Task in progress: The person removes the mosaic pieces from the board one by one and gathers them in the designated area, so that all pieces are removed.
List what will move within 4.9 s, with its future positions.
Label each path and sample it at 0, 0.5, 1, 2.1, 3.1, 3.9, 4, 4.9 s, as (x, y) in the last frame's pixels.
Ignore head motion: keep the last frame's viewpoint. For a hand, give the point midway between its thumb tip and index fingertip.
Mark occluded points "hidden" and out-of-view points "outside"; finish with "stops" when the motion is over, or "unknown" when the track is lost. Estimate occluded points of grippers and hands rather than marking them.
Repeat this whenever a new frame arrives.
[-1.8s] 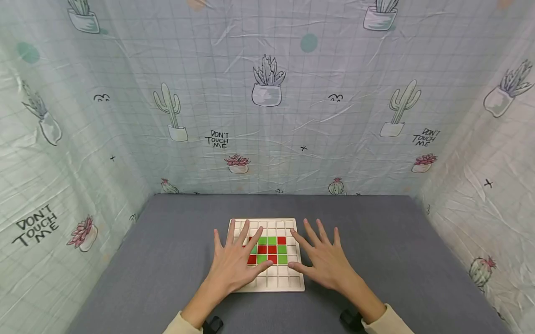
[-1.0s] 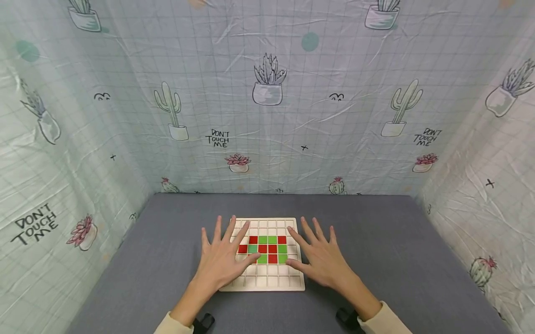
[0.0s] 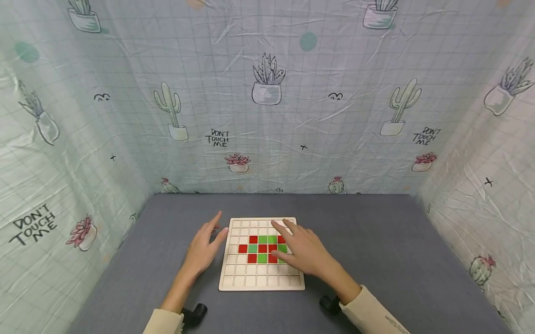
left hand: (222, 222) (223, 231) (224, 242) (225, 249) stops
right hand: (270, 238) (255, 235) (248, 236) (241, 245) stops

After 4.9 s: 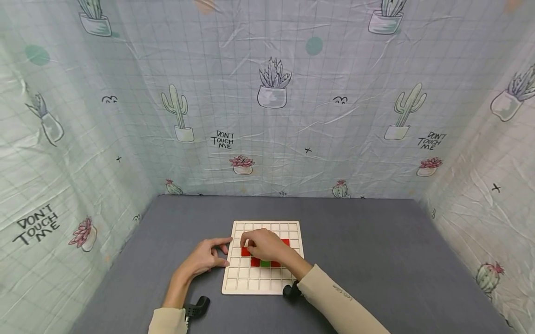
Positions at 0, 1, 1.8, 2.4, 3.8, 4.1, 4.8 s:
red square mosaic tile: (246, 251) (261, 246) (282, 242) (300, 237) (318, 230) stops
right hand: (243, 249) (257, 243) (279, 238) (297, 236) (316, 227) stops

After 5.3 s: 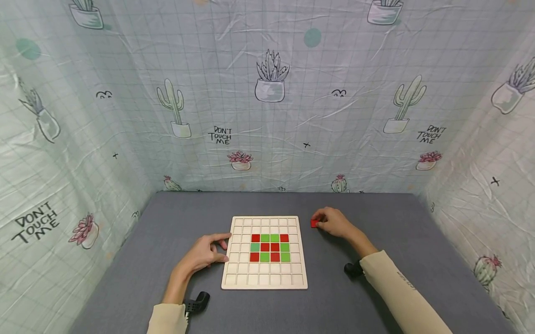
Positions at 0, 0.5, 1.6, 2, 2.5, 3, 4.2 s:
right hand: (313, 223) (313, 224) (314, 222) (305, 218) (273, 224) (258, 232) (253, 239)

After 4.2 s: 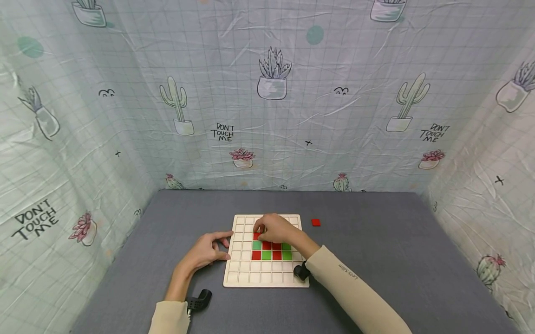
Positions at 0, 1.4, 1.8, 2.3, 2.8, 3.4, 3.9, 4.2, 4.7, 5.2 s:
red square mosaic tile: (257, 237) (258, 237) (258, 236) (265, 231) (279, 228) (296, 226) (311, 223) (320, 221) (329, 223) (330, 223)
right hand: (254, 237) (254, 233) (254, 233) (262, 228) (276, 225) (294, 222) (309, 220) (318, 219) (328, 220) (329, 222)

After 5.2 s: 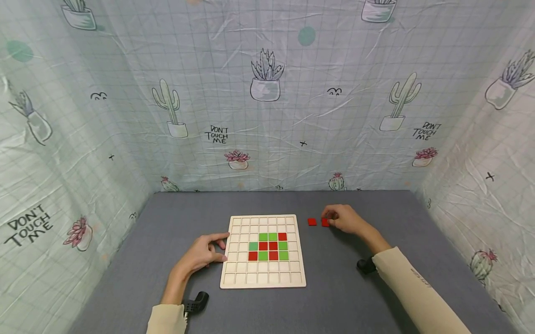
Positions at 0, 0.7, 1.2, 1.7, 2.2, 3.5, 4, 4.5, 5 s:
right hand: (325, 221) (324, 223) (324, 223) (324, 222) (324, 222) (324, 223) (324, 222) (309, 220) (284, 223)

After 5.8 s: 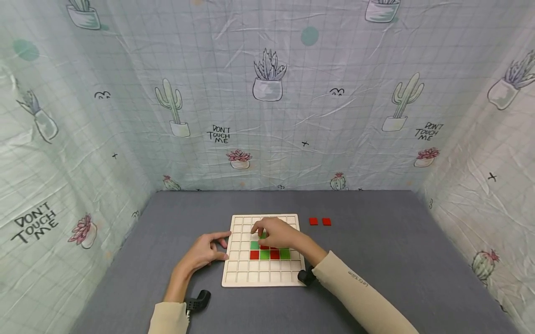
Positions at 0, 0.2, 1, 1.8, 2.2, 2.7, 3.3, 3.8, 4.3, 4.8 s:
teal-green square mosaic tile: (255, 245) (255, 245) (254, 245) (254, 246) (254, 246) (254, 246) (259, 241) (275, 235) (295, 231) (308, 227)
right hand: (253, 239) (252, 242) (251, 247) (251, 247) (252, 243) (252, 243) (256, 239) (273, 233) (293, 228) (306, 224)

